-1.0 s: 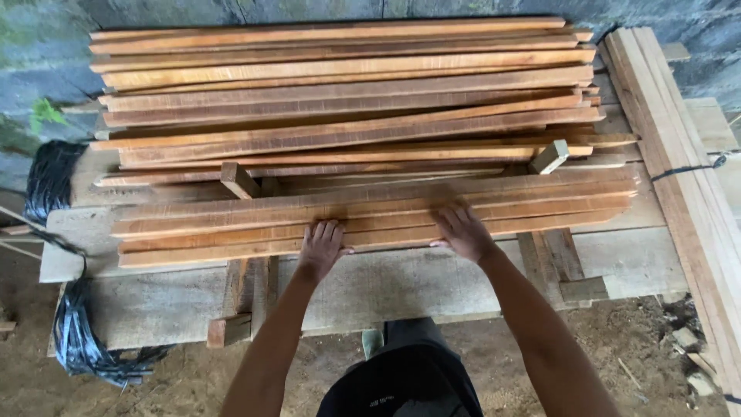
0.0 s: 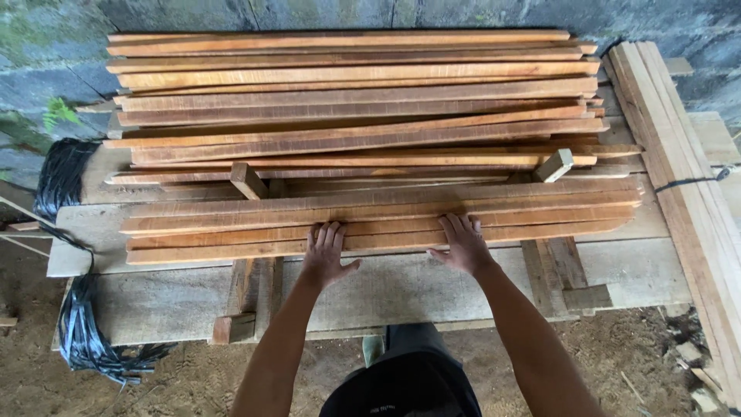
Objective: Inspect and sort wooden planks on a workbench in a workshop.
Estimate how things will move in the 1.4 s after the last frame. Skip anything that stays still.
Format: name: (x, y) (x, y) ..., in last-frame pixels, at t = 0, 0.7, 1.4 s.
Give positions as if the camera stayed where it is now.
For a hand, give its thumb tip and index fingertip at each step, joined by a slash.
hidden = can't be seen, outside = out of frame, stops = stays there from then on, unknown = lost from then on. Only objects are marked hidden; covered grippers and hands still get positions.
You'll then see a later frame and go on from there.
left hand: (359, 263)/(345, 228) (347, 258)/(343, 229) (347, 236)/(335, 223)
right hand: (431, 250)/(439, 220) (434, 250)/(440, 219) (433, 228)/(447, 207)

